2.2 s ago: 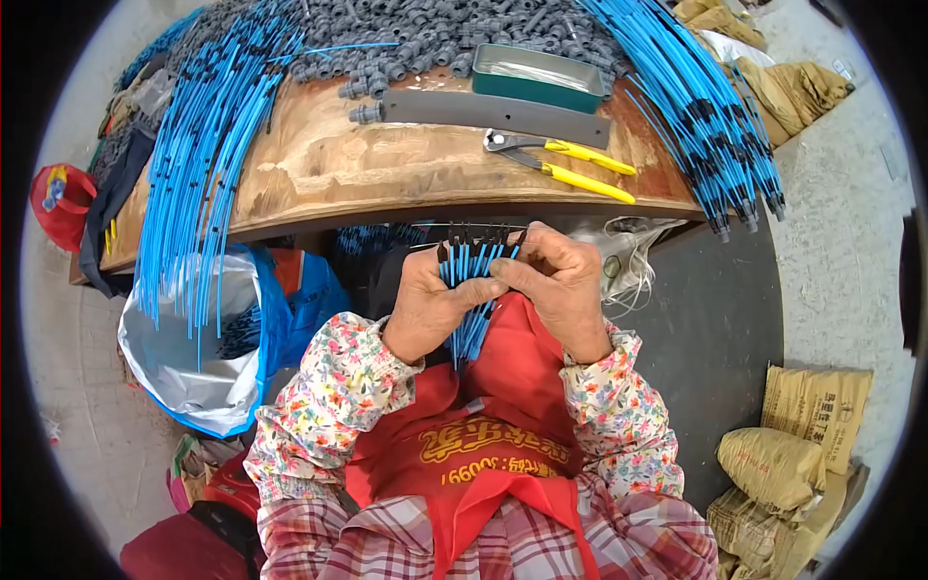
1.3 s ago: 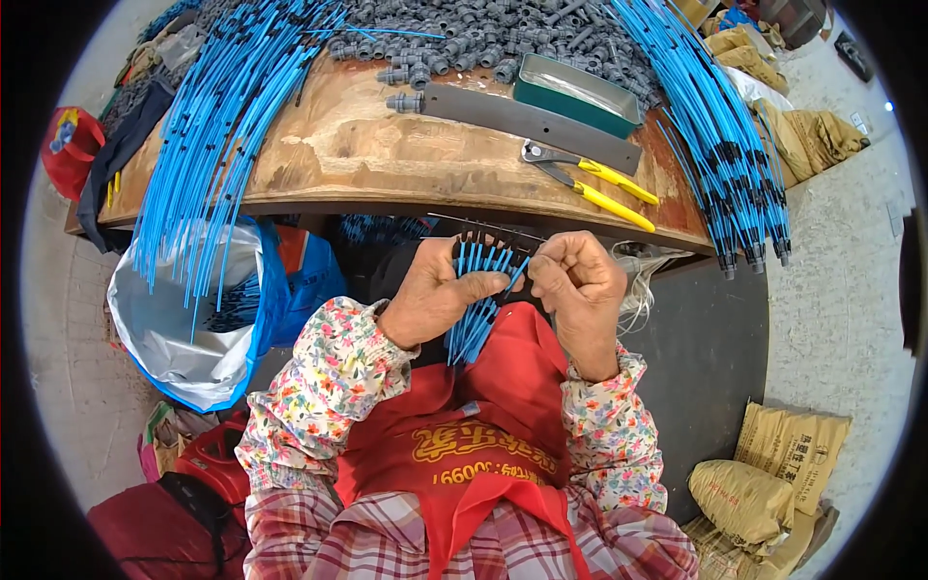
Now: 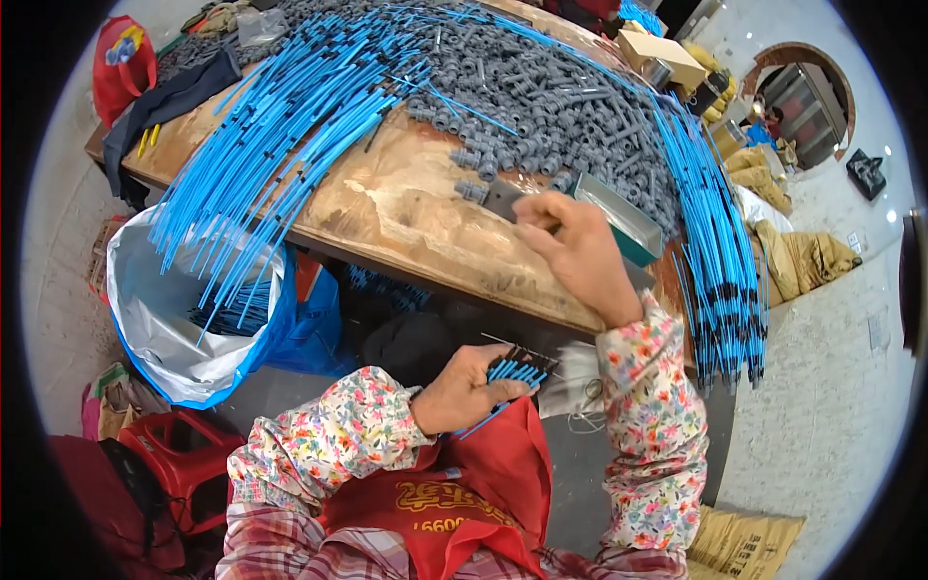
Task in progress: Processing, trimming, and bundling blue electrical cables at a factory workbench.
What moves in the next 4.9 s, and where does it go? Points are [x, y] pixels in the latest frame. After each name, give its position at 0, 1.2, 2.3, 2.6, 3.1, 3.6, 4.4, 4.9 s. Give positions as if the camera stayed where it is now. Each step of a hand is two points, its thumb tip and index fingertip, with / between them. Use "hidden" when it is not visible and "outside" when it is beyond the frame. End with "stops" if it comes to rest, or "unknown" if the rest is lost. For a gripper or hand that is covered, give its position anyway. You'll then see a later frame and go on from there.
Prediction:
gray plastic slotted hub: [471, 190] [580, 338] [564, 352] [563, 355] [563, 358] [561, 352] [571, 351] [573, 350]
left hand: [531, 387]/[530, 378] [524, 368]/[532, 362] [520, 369]/[528, 363] [521, 373]/[530, 365] [535, 378]/[546, 343] [531, 380]/[546, 344] [533, 372]/[537, 353] [535, 368]/[537, 351]
right hand: [524, 227]/[523, 210] [597, 325]/[585, 315] [558, 325]/[567, 327] [553, 329]/[565, 329] [554, 339]/[570, 344] [551, 363]/[563, 343] [550, 365]/[566, 338] [561, 365]/[579, 333]

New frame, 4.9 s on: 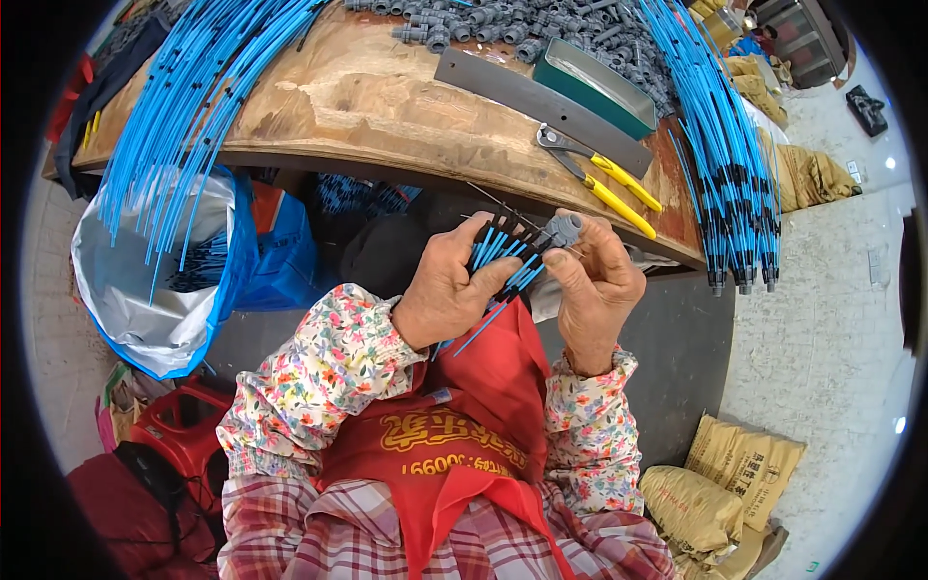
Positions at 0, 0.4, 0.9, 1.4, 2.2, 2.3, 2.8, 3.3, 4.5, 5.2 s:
bundle of blue rods with black tips strung on wire: [499, 268] [503, 271] [512, 277] [514, 283] [518, 285] [520, 286] [535, 296] [533, 284] [543, 257] [556, 262]
gray plastic slotted hub: [560, 232] [556, 238] [569, 240] [574, 241] [574, 252] [576, 254] [597, 265] [593, 249] [595, 219] [602, 234]
left hand: [516, 258]/[516, 238] [522, 264]/[519, 246] [515, 275]/[507, 242] [531, 278]/[534, 259] [531, 269]/[533, 277] [538, 268]/[536, 272] [552, 287]/[553, 289] [552, 262]/[544, 275] [569, 247]/[574, 232] [554, 259]/[553, 230]
right hand: [547, 252]/[565, 213] [538, 261]/[558, 218] [550, 256]/[571, 221] [565, 265]/[570, 214] [561, 278]/[564, 228] [569, 285]/[565, 229] [603, 306]/[576, 242] [604, 287]/[579, 227] [578, 256]/[610, 196] [584, 252]/[602, 210]

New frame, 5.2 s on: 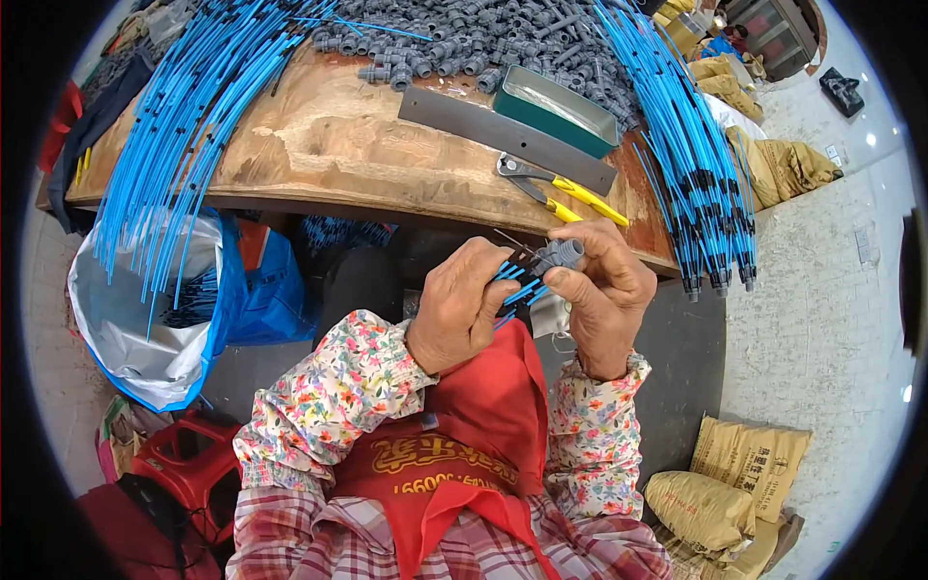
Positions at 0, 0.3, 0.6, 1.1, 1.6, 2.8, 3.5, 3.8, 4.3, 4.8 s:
bundle of blue rods with black tips strung on wire: [518, 286] [511, 292] [506, 313] [503, 312] [502, 310] [499, 287] [502, 330] [511, 320] [533, 286] [540, 296]
gray plastic slotted hub: [561, 255] [557, 262] [557, 279] [548, 274] [539, 268] [546, 239] [537, 292] [552, 282] [579, 242] [588, 247]
left hand: [518, 283]/[514, 256] [516, 286]/[509, 265] [518, 312]/[517, 290] [511, 296]/[506, 296] [512, 296]/[509, 278] [505, 274]/[501, 260] [500, 299]/[497, 300] [507, 296]/[512, 286] [512, 266]/[517, 259] [528, 278]/[522, 281]
right hand: [543, 275]/[559, 232] [540, 285]/[555, 237] [545, 314]/[541, 256] [535, 306]/[537, 255] [520, 284]/[540, 241] [537, 262]/[544, 214] [531, 321]/[552, 276] [548, 309]/[566, 267] [566, 257]/[571, 215] [608, 268]/[583, 221]

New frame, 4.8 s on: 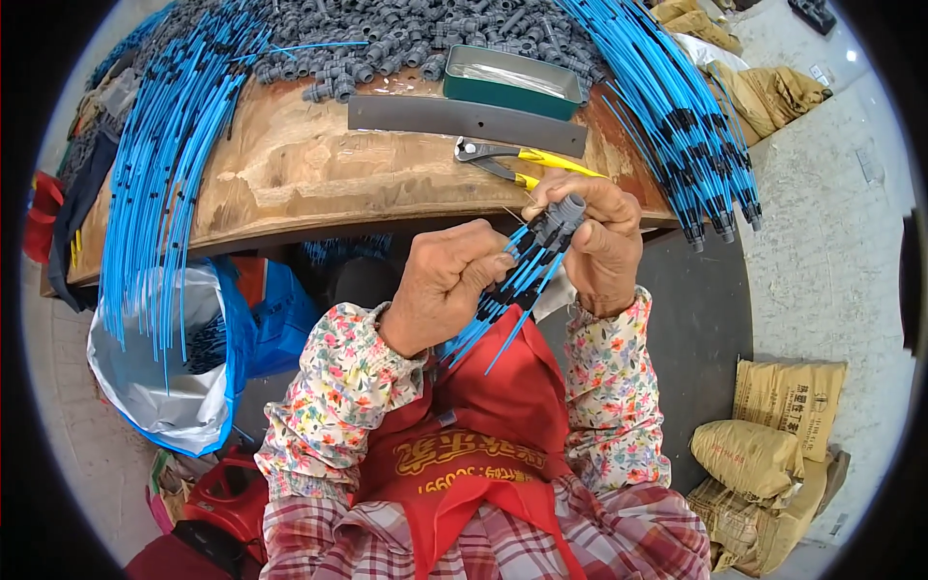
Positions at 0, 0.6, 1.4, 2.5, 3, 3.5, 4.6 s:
bundle of blue rods with black tips strung on wire: [519, 278] [511, 293] [376, 263] [302, 285] [319, 296] [348, 313] [361, 275]
gray plastic slotted hub: [561, 217] [555, 235] [372, 226] [266, 239] [287, 249] [297, 245] [310, 209]
left hand: [507, 261]/[502, 265] [495, 277]/[493, 276] [398, 229]/[401, 220] [256, 244]/[299, 240] [309, 267]/[320, 251] [308, 268]/[328, 241] [330, 230]/[345, 211]
right hand: [582, 237]/[549, 191] [568, 255]/[541, 215] [348, 265]/[387, 203] [355, 313]/[314, 270] [362, 324]/[332, 276] [353, 267]/[349, 263] [500, 201]/[518, 177]

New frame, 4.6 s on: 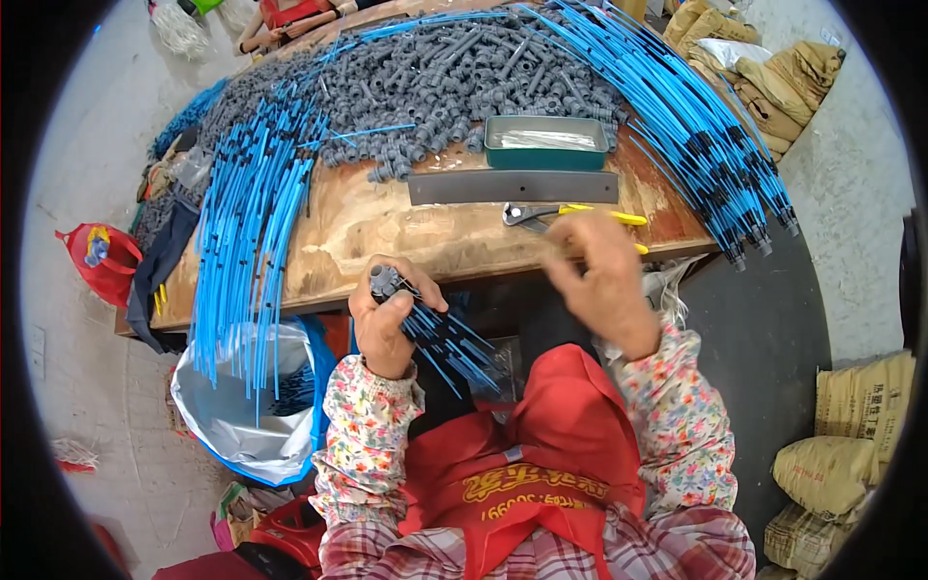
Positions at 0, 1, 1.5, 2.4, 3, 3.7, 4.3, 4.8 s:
bundle of blue rods with black tips strung on wire: [432, 332] [470, 363] [468, 373] [464, 380] [491, 378] [493, 367] [486, 370] [479, 355]
gray plastic slotted hub: [386, 281] [467, 302] [473, 311] [466, 320] [493, 316] [506, 301] [500, 310] [486, 289]
yellow-handled cutting pliers: [558, 219] [531, 392] [523, 404] [526, 401] [560, 380] [571, 353] [564, 374] [546, 370]
left hand: [404, 298]/[415, 281] [469, 331]/[494, 316] [477, 343]/[501, 327] [473, 351]/[492, 335] [503, 340]/[523, 329] [519, 319]/[531, 313] [508, 327]/[526, 320] [494, 307]/[513, 305]
right hand: [546, 259]/[556, 237] [571, 418]/[523, 418] [566, 412]/[520, 437] [565, 406]/[545, 430] [574, 430]/[585, 380] [575, 398]/[599, 355] [593, 413]/[585, 397] [558, 421]/[566, 383]

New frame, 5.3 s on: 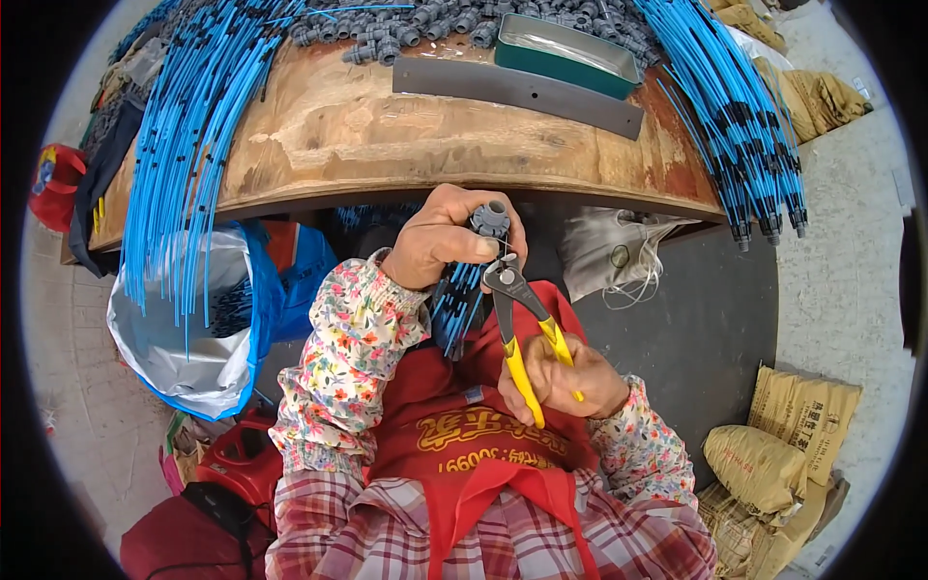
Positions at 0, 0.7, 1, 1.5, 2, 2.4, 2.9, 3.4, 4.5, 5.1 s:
bundle of blue rods with black tips strung on wire: [460, 293] [462, 297] [469, 304] [478, 301] [465, 316] [471, 327] [466, 326] [465, 315] [472, 324] [484, 325]
gray plastic slotted hub: [490, 220] [491, 225] [503, 236] [514, 227] [473, 285] [481, 301] [472, 299] [482, 312] [470, 300] [483, 301]
yellow-handled cutting pliers: [528, 331] [527, 340] [559, 329] [557, 326] [540, 375] [533, 383] [525, 379] [536, 393] [549, 345] [535, 377]
left hand: [484, 256]/[508, 249] [491, 261]/[509, 254] [507, 270]/[520, 255] [524, 255]/[529, 254] [481, 321]/[489, 296] [491, 335]/[493, 313] [486, 333]/[482, 311] [490, 355]/[496, 329] [498, 351]/[502, 301] [504, 358]/[506, 316]
right hand: [552, 375]/[543, 379] [564, 359]/[531, 388] [585, 370]/[571, 380] [567, 365]/[562, 374] [596, 389]/[535, 401] [587, 397]/[529, 416] [556, 408]/[529, 421] [580, 421]/[550, 431] [549, 377]/[555, 344] [543, 452]/[521, 414]

